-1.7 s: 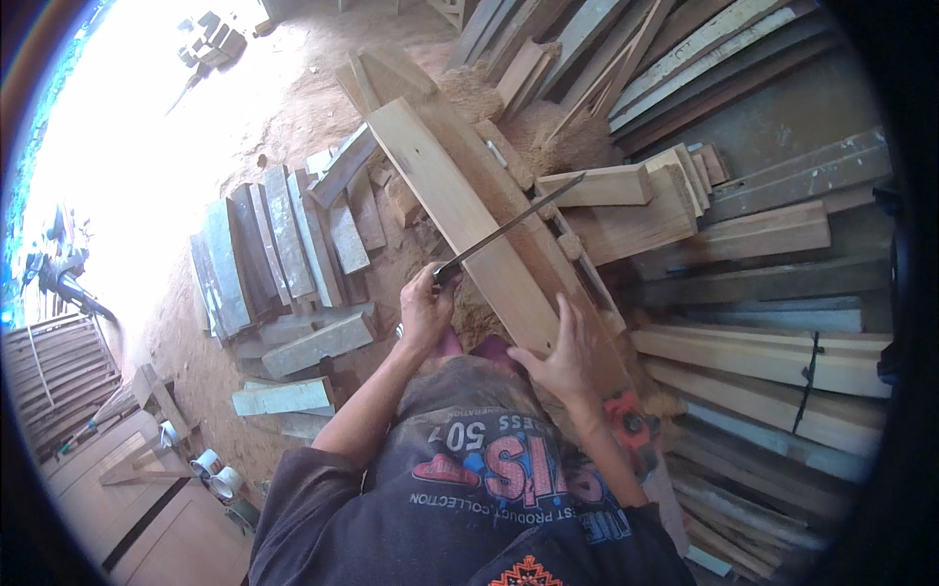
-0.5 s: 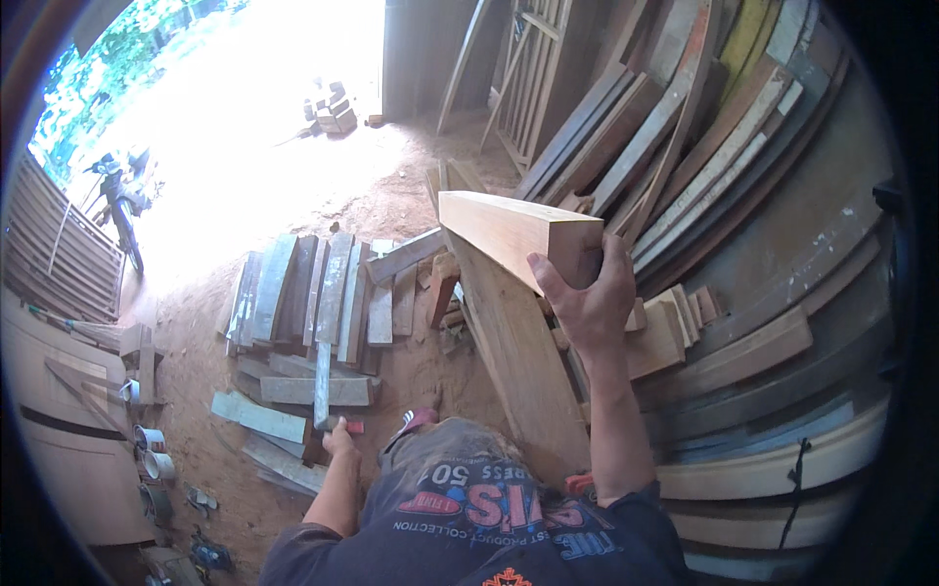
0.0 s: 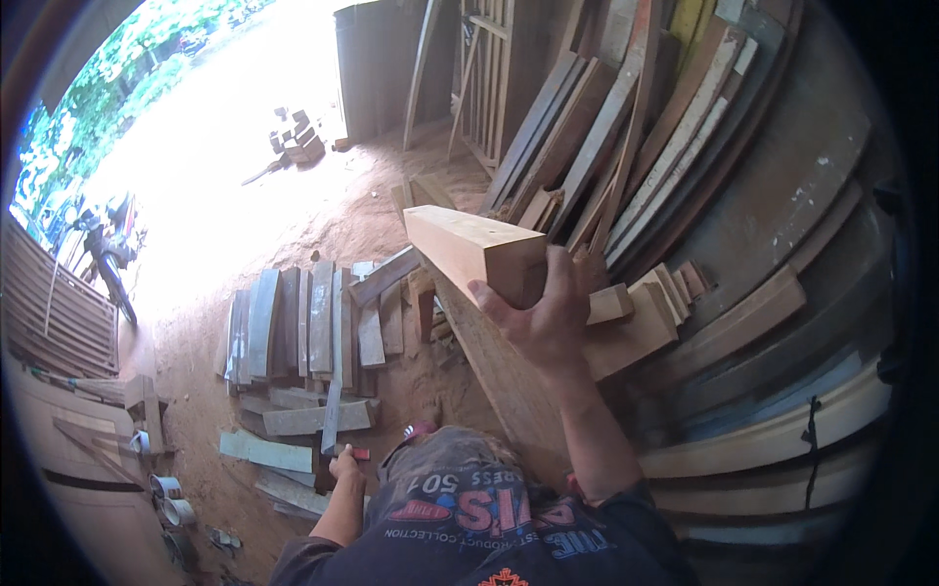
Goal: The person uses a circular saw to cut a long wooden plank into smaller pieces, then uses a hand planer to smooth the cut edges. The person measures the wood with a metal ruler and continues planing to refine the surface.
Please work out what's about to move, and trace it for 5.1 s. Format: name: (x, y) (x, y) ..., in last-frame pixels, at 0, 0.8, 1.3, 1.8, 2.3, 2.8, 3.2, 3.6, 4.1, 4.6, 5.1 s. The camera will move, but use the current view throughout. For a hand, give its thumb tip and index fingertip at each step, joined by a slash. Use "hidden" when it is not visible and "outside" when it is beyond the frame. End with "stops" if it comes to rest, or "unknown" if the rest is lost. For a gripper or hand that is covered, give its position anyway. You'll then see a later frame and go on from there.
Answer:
pale planed wooden beam: (472, 249) (452, 254) (452, 257) (450, 266) (449, 268) (447, 269) (449, 267) (464, 252) (460, 257) (486, 274) (467, 253)
metal try square: (332, 422) (340, 418) (323, 343) (475, 245) (476, 250) (471, 255) (482, 256) (358, 240) (318, 344) (387, 322) (400, 296)
left hand: (349, 444)/(344, 445) (353, 441)/(348, 441) (332, 387)/(331, 384) (423, 304)/(425, 286) (425, 313)/(427, 290) (419, 321)/(419, 297) (426, 322)/(427, 299) (359, 315)/(364, 303) (329, 386)/(328, 381) (413, 353)/(409, 348) (446, 306)/(434, 305)
right hand: (478, 287)/(535, 253) (438, 304)/(508, 274) (428, 312)/(502, 276) (425, 328)/(499, 284) (422, 336)/(497, 289) (415, 340)/(489, 305) (425, 340)/(496, 291) (443, 300)/(516, 255) (439, 303)/(514, 251) (511, 325)/(518, 311) (475, 298)/(491, 275)

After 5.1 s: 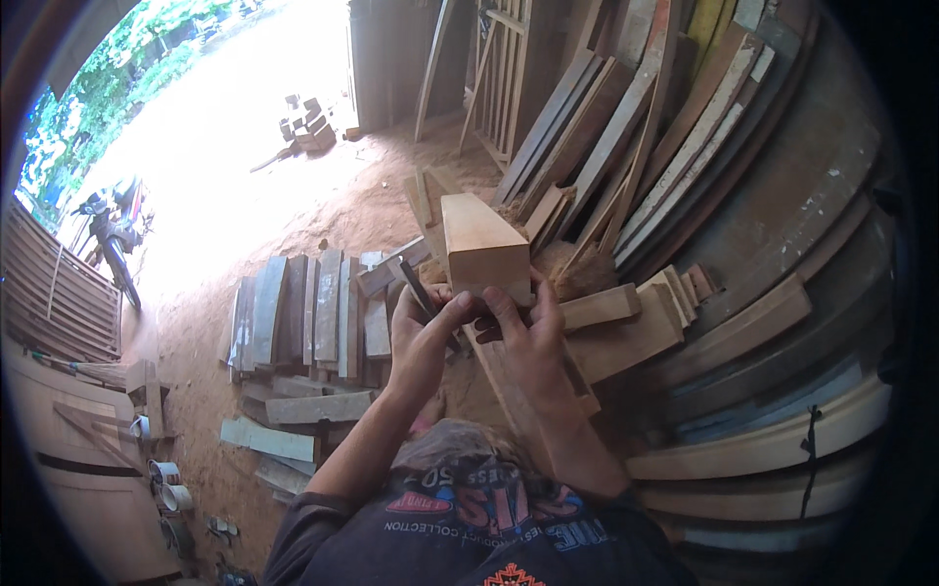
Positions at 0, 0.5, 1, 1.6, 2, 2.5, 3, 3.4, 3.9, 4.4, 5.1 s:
pale planed wooden beam: (481, 246) (481, 242) (479, 245) (469, 266) (469, 264) (480, 251) (475, 254) (470, 260) (479, 257) (471, 263) (480, 284)
metal try square: (415, 287) (417, 282) (414, 282) (439, 295) (451, 325) (461, 311) (448, 312) (437, 320) (379, 295) (502, 244) (523, 293)
left hand: (462, 299)/(449, 297) (460, 292)/(445, 292) (455, 290)/(442, 294) (452, 300)/(476, 313) (458, 324)/(497, 313) (475, 297)/(506, 290) (460, 305)/(487, 297) (444, 303)/(476, 291) (379, 327)/(397, 332) (437, 304)/(432, 267) (464, 353)/(462, 329)
right hand: (492, 291)/(508, 269) (492, 282)/(507, 261) (488, 284)/(504, 262) (492, 329)/(520, 283) (465, 328)/(536, 247) (477, 298)/(550, 240) (462, 308)/(534, 253) (489, 315)/(516, 271) (519, 298)/(517, 284) (500, 307)/(504, 289) (507, 350)/(518, 325)

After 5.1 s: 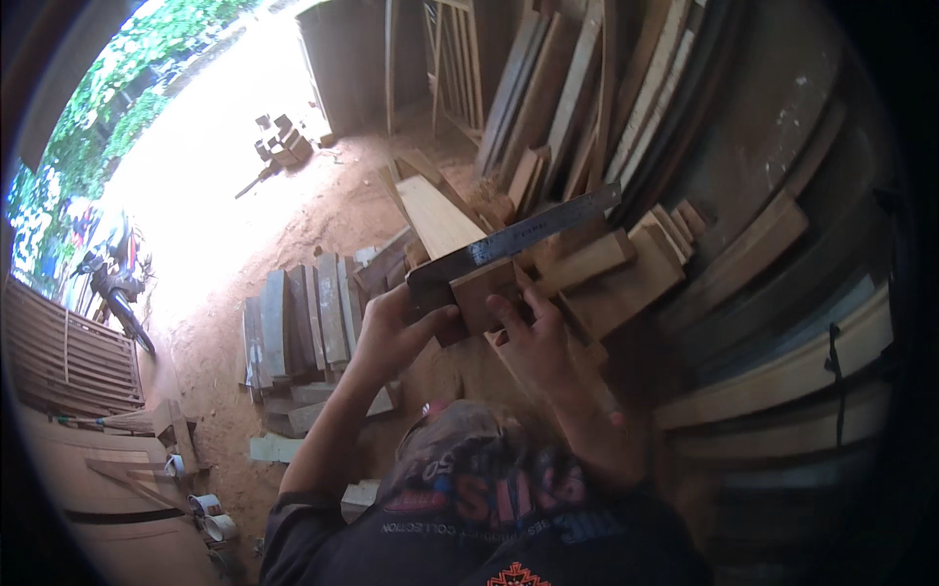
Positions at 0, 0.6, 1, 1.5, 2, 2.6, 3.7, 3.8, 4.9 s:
pale planed wooden beam: (455, 246) (477, 279) stops
metal try square: (496, 246) (547, 345) (382, 335) (502, 382) (507, 375) stops
red electric hand planer: hidden (631, 451) (617, 457) (587, 405) (558, 363) (575, 386) (544, 329) (551, 336) (517, 317)
left hand: (449, 314)/(444, 293) (509, 381)/(506, 375) (411, 369)/(398, 360) (528, 391)/(506, 384) stops
right hand: (490, 304)/(502, 281) (543, 378)/(556, 351) (640, 461)/(641, 459) (618, 415)/(608, 440) (577, 354)/(580, 384) (597, 379)/(596, 408) (561, 302)/(553, 329) (575, 316)/(565, 344) (526, 284)/(533, 322)

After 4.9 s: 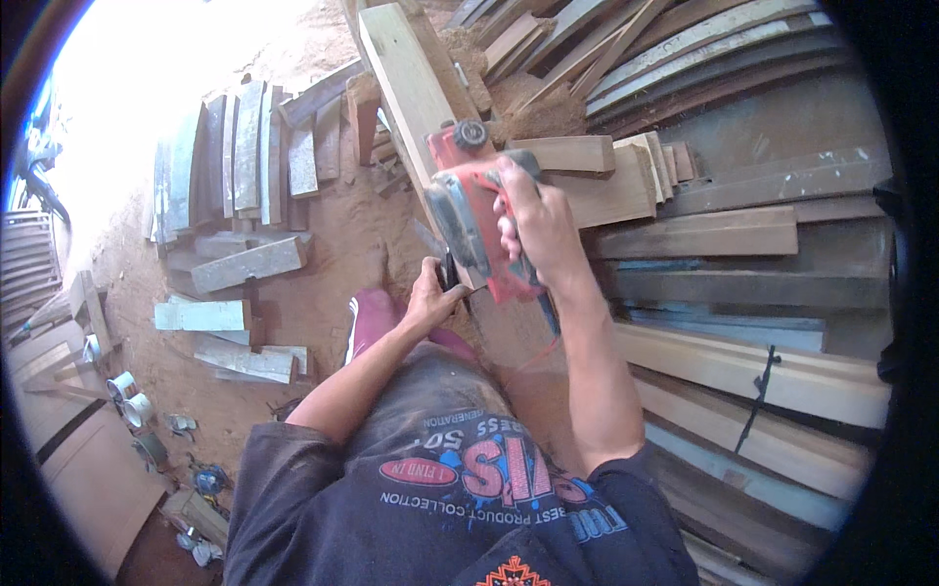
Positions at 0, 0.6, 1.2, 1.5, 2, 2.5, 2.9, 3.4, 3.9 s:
metal try square: (440, 259) (393, 259) (457, 211) (495, 238) (489, 238) (501, 241) (457, 226) (384, 201) (357, 215)
red electric hand planer: (484, 212) (554, 382) (548, 385) (546, 384) (546, 384) (549, 368) (526, 338) (537, 327) (522, 288)
left hand: (464, 287)/(442, 268) (412, 273)/(397, 261) (393, 273)/(393, 260) (442, 276)/(436, 264) (437, 273)/(433, 263) (442, 276)/(441, 265) (412, 282)/(409, 273) (354, 279)/(351, 269) (343, 291)/(341, 283)
right hand: (512, 175)/(502, 223) (575, 393)/(557, 409) (560, 396)/(547, 407) (561, 392)/(546, 395) (562, 397)/(543, 398) (570, 390)/(546, 399) (546, 347)/(531, 363) (560, 337)/(547, 364) (557, 286)/(547, 319)

